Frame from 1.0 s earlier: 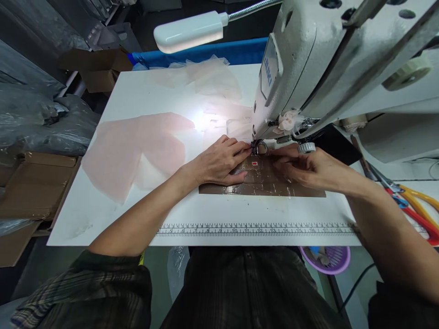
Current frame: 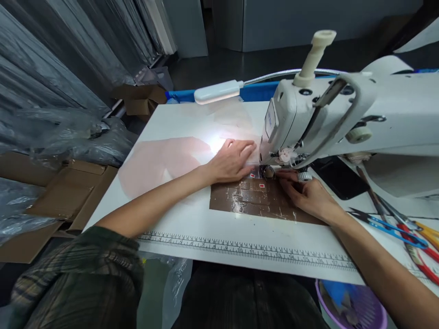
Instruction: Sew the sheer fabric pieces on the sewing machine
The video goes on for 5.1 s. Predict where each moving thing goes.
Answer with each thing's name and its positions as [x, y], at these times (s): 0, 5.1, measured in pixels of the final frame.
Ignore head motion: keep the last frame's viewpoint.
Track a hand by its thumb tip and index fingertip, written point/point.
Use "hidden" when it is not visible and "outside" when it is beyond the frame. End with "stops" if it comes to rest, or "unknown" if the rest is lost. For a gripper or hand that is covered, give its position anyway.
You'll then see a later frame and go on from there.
right hand: [281, 183]/[275, 182] [333, 215]/[313, 206]

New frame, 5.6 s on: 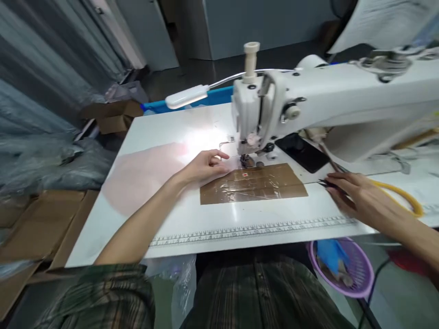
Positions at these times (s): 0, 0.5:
blue thread snips: [332, 186] [252, 176]
right hand: [327, 190]/[321, 182] [247, 180]/[246, 174]

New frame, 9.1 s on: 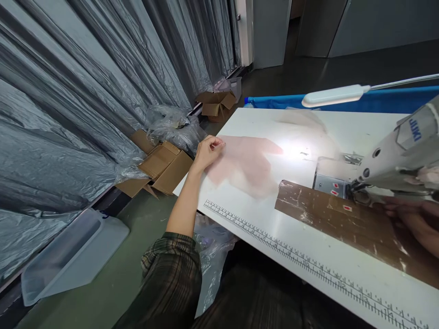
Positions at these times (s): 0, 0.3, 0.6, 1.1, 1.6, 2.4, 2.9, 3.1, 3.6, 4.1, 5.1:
sheer pale pink fabric piece: [230, 166] [255, 179] [320, 220] [336, 262] [354, 243] [335, 228] [344, 220] [348, 220] [349, 219] [330, 216] [346, 225]
left hand: [224, 146]/[223, 150] [266, 166]/[253, 171] [399, 295]/[359, 268] [335, 238]/[319, 234] [352, 196]/[353, 211] [343, 224]/[334, 216] [335, 180]/[318, 183] [329, 173]/[313, 175] [322, 167]/[309, 170] [317, 171]/[309, 175] [317, 229]/[328, 225]

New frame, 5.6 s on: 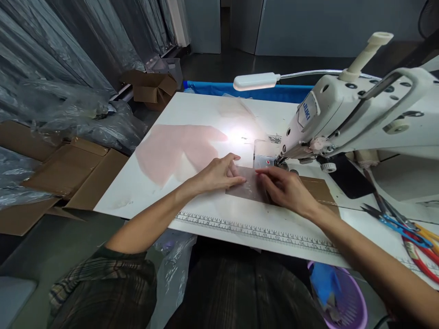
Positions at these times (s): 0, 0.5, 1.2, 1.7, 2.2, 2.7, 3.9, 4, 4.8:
sheer pale pink fabric piece: [248, 189] [252, 189] [251, 189] [252, 189] [252, 188] [255, 186] [259, 183] [259, 183] [262, 179]
left hand: [247, 182]/[245, 164] [250, 177]/[242, 154] [243, 171]/[235, 154] [243, 171]/[236, 154] [242, 167]/[237, 152] [271, 171]/[272, 168] [267, 176]/[278, 166] [268, 176]/[277, 166] [268, 192]/[274, 182]
right hand: [257, 179]/[249, 179] [278, 184]/[266, 179] [279, 184]/[266, 177] [281, 186]/[267, 179] [281, 194]/[266, 191] [285, 190]/[271, 185] [285, 188]/[272, 183] stops

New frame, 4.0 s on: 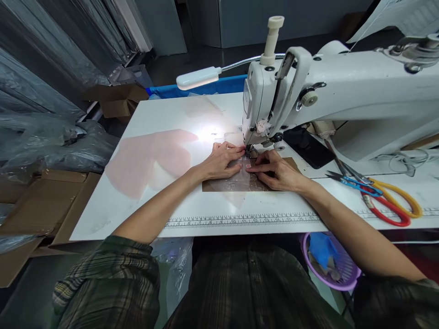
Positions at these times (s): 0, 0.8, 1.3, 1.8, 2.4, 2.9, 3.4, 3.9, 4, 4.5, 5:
sheer pale pink fabric piece: [235, 175] [235, 170] [236, 166] [237, 164] [238, 163] [238, 154] [238, 150] [237, 158] stops
left hand: [241, 167]/[249, 155] [242, 181]/[247, 171] [244, 178]/[243, 180] [246, 179]/[244, 182] [244, 180]/[243, 182] [247, 171]/[247, 168] [243, 163]/[245, 163] [244, 176]/[244, 178] [244, 178]/[245, 177] [244, 180]/[244, 180] [241, 184]/[242, 184]
right hand: [258, 174]/[245, 173] [258, 172]/[245, 171] [257, 172]/[245, 168] [257, 172]/[246, 168] [259, 169]/[247, 162] [254, 171]/[249, 164] [256, 176]/[242, 173] [261, 175]/[245, 171] [262, 171]/[246, 164] [261, 171]/[246, 164] [259, 172]/[246, 168]

